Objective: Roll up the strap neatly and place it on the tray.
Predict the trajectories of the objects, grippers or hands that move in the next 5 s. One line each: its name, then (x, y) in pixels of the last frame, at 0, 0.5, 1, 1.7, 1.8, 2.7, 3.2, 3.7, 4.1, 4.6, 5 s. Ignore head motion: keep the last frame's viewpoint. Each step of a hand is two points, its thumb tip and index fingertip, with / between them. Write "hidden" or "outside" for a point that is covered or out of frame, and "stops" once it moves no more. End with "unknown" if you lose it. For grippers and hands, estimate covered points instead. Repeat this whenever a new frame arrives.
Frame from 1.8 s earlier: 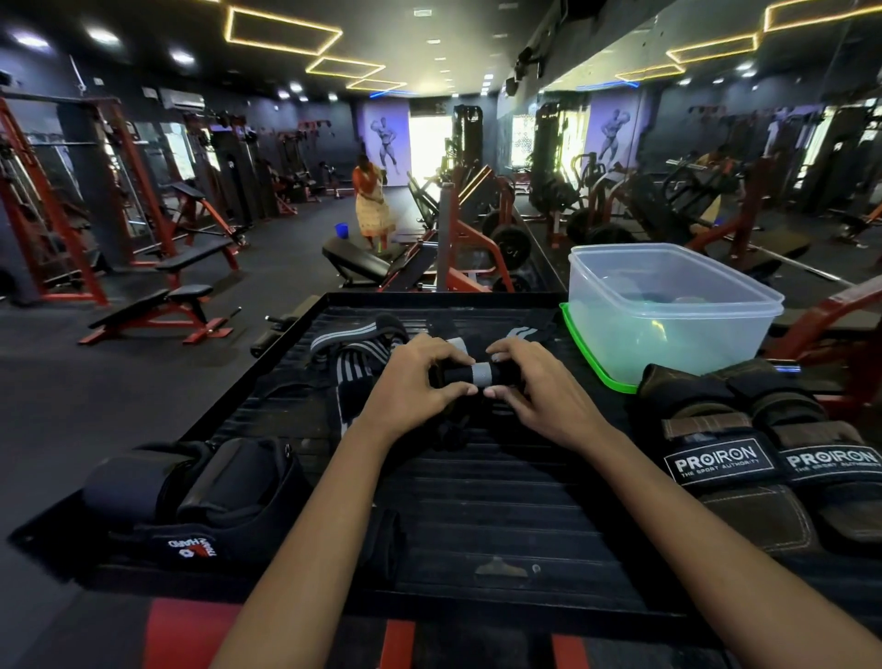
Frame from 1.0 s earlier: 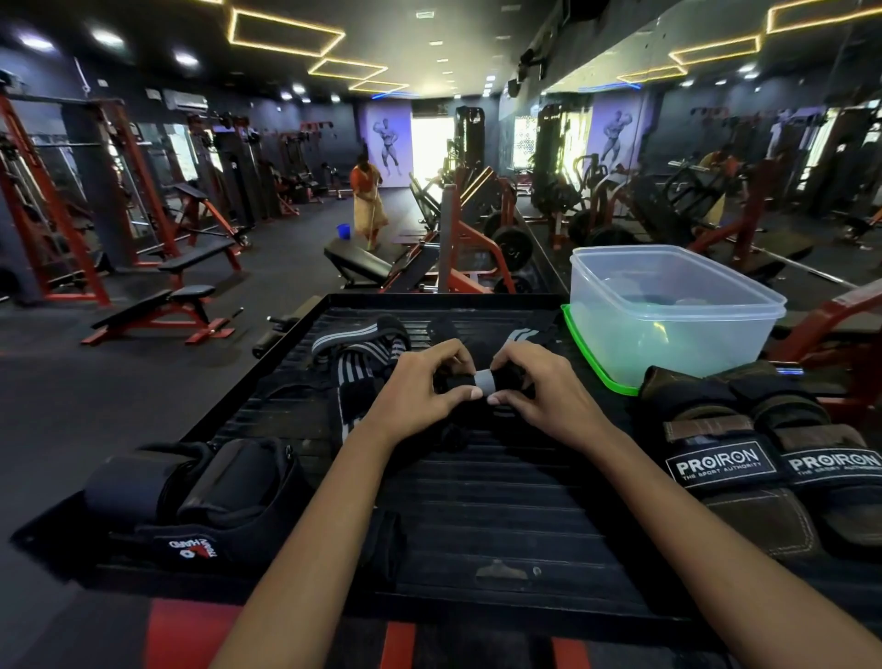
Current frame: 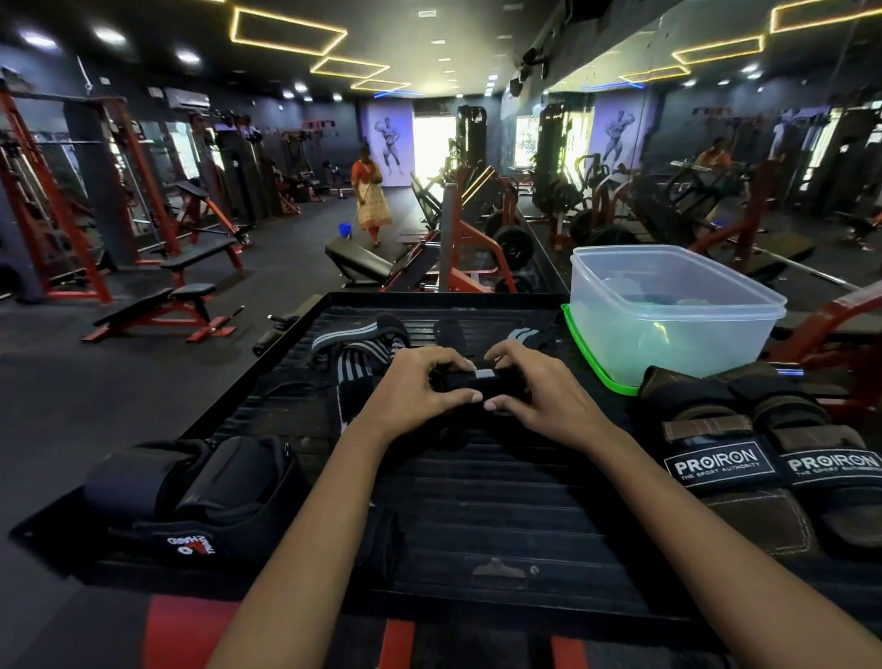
left hand: (479, 394)/(473, 371) (480, 398)/(471, 369) (474, 386)/(459, 341) (477, 385)/(476, 346) (476, 385)/(478, 353) (483, 399)/(480, 380) (482, 414)/(482, 376) (484, 396)/(480, 354) (485, 398)/(484, 361) (482, 401)/(485, 365) (485, 396)/(484, 352)
right hand: (485, 403)/(487, 365) (484, 397)/(491, 369) (492, 388)/(497, 354) (495, 386)/(496, 353) (494, 389)/(497, 356) (492, 412)/(501, 378) (497, 409)/(504, 382) (503, 405)/(501, 367) (491, 405)/(495, 362) (486, 406)/(494, 373) (500, 394)/(499, 363)

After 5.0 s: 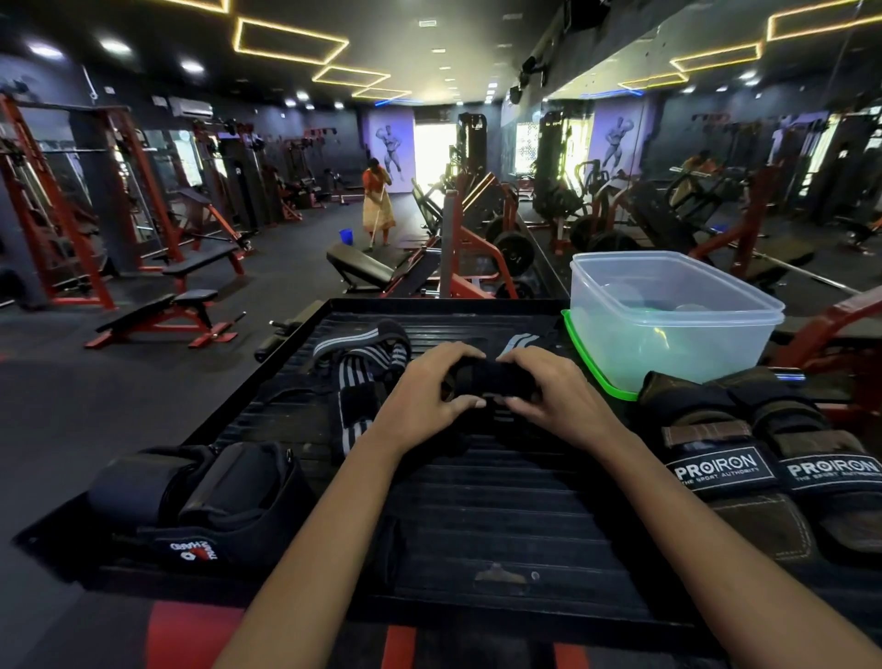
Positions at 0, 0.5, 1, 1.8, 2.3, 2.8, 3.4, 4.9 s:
right hand: (500, 400)/(500, 368) (500, 400)/(498, 362) (503, 401)/(494, 354) (499, 399)/(496, 358) (497, 402)/(497, 361) (495, 406)/(496, 364) (496, 402)/(495, 354) (491, 373)/(509, 334)

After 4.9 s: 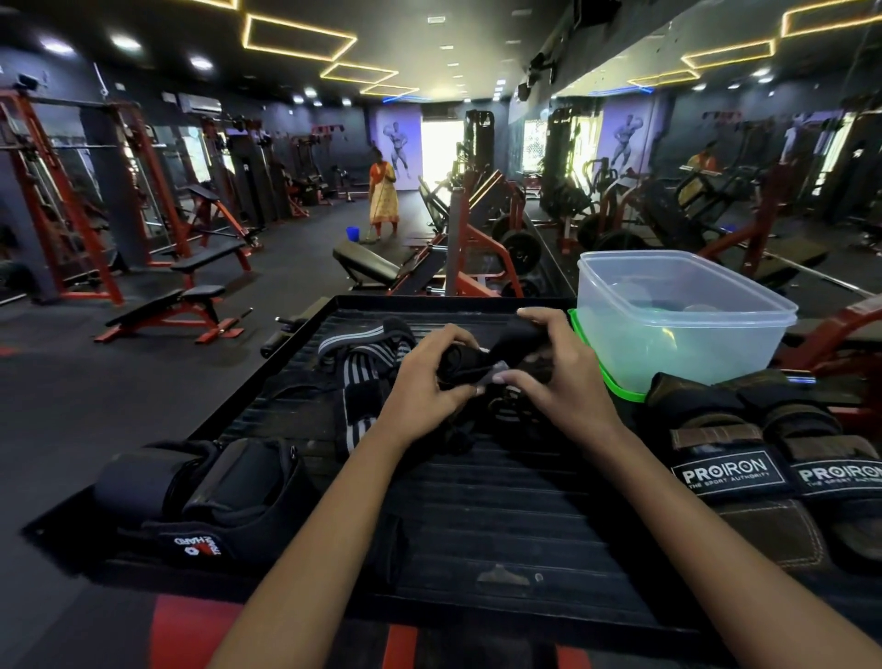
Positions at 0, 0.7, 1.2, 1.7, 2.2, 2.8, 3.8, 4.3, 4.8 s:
black wrap with one grey stripe: (496, 364) (492, 352) (496, 362) (490, 362) (498, 378) (495, 370) (470, 427) (443, 556) (449, 562)
left hand: (480, 388)/(474, 349) (487, 364)/(469, 360) (495, 382)/(473, 366) (485, 359)/(472, 351) (490, 389)/(486, 358) (489, 383)/(480, 355) (424, 435)/(438, 400) (383, 499)/(405, 488) (399, 473)/(414, 446)
right hand: (497, 372)/(515, 333) (494, 372)/(514, 365) (495, 362)/(516, 365) (493, 366)/(514, 368) (503, 357)/(505, 353) (492, 376)/(498, 354) (470, 470)/(490, 416) (440, 598)/(461, 528) (460, 472)/(476, 461)

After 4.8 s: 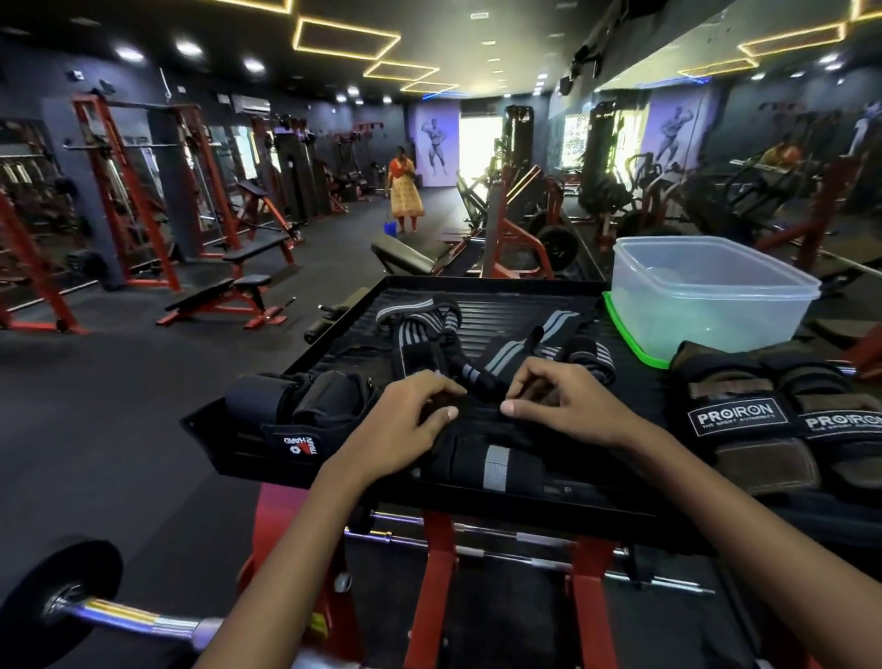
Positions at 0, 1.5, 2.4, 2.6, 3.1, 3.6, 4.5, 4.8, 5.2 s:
black wrap with one grey stripe: (493, 468) (493, 468) (493, 468) (497, 466) (491, 386) (375, 325) (330, 362) stops
rolled black wrap: (438, 458) (438, 458) (420, 452) (427, 453) (414, 396) (302, 310) (301, 356) stops
left hand: (455, 402)/(466, 382) (505, 352)/(509, 352) (436, 443)/(446, 411) (432, 468)/(448, 432) (440, 398)/(429, 370) (309, 327)/(309, 312) (302, 353)/(321, 351) (302, 347)/(324, 342) (320, 327)/(335, 328)
right hand: (504, 404)/(518, 397) (555, 369)/(559, 354) (484, 415)/(493, 409) (486, 461)/(485, 442) (499, 409)/(500, 388) (361, 349)/(388, 322) (337, 341)/(340, 361) (346, 341)/(344, 354) (363, 336)/(364, 343)

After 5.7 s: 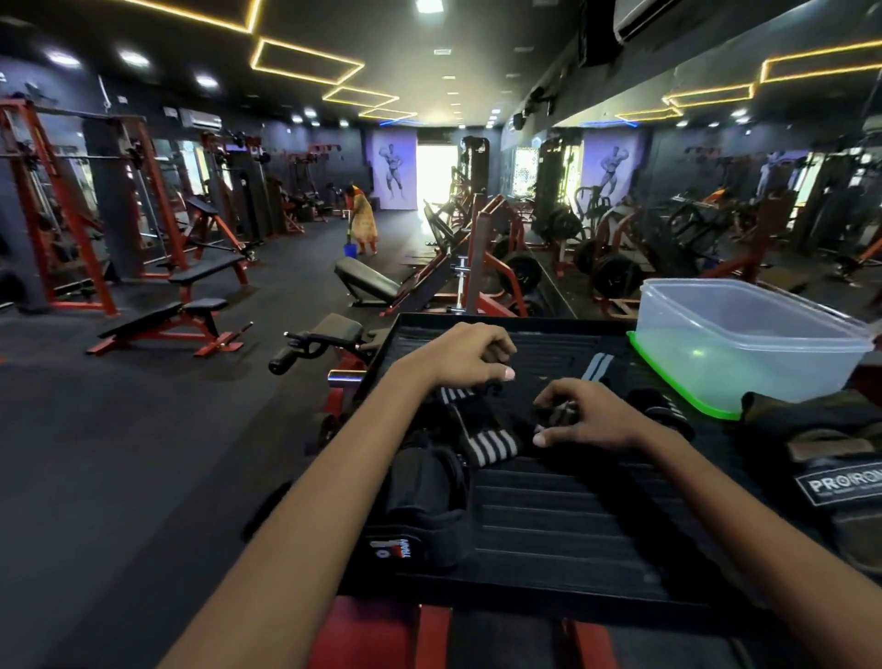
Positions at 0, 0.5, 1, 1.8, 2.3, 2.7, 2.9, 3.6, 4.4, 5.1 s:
black strap with two grey stripes: (586, 383) (584, 405) (584, 397) (591, 388) (592, 379) (593, 390) (601, 392) (601, 382) (603, 384) (606, 388)
loosely coiled black and grey strap: (657, 412) (657, 412) (657, 412) (672, 395) (730, 395) stops
left hand: (508, 375)/(509, 353) (576, 427)/(578, 404) (571, 406)/(578, 393) (565, 421)/(581, 413) (572, 415)/(578, 410) (578, 415)/(581, 392) (589, 397)/(585, 384) (588, 377)/(591, 367) (602, 399)/(594, 381) (603, 387)/(606, 376)
right hand: (534, 441)/(539, 410) (590, 432)/(583, 405) (587, 416)/(589, 394) (673, 387)/(672, 383) (621, 422)/(606, 384) (608, 406)/(607, 400) (614, 389)/(616, 385) (612, 384)/(616, 363) (612, 387)/(617, 377) (614, 393)/(613, 382)

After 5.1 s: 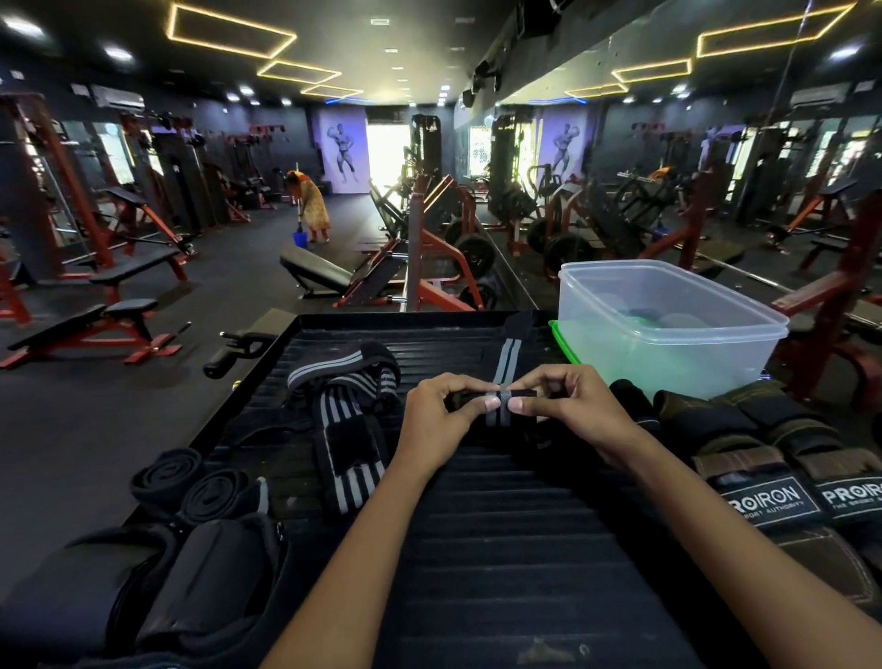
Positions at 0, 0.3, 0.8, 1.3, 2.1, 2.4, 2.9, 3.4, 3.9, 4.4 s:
right hand: (507, 407)/(507, 393) (502, 429)/(501, 404) (506, 405)/(512, 404) (510, 407)/(524, 394) (501, 414)/(503, 394) (503, 415)/(519, 402) (510, 411)/(513, 389) (509, 418)/(515, 396) stops

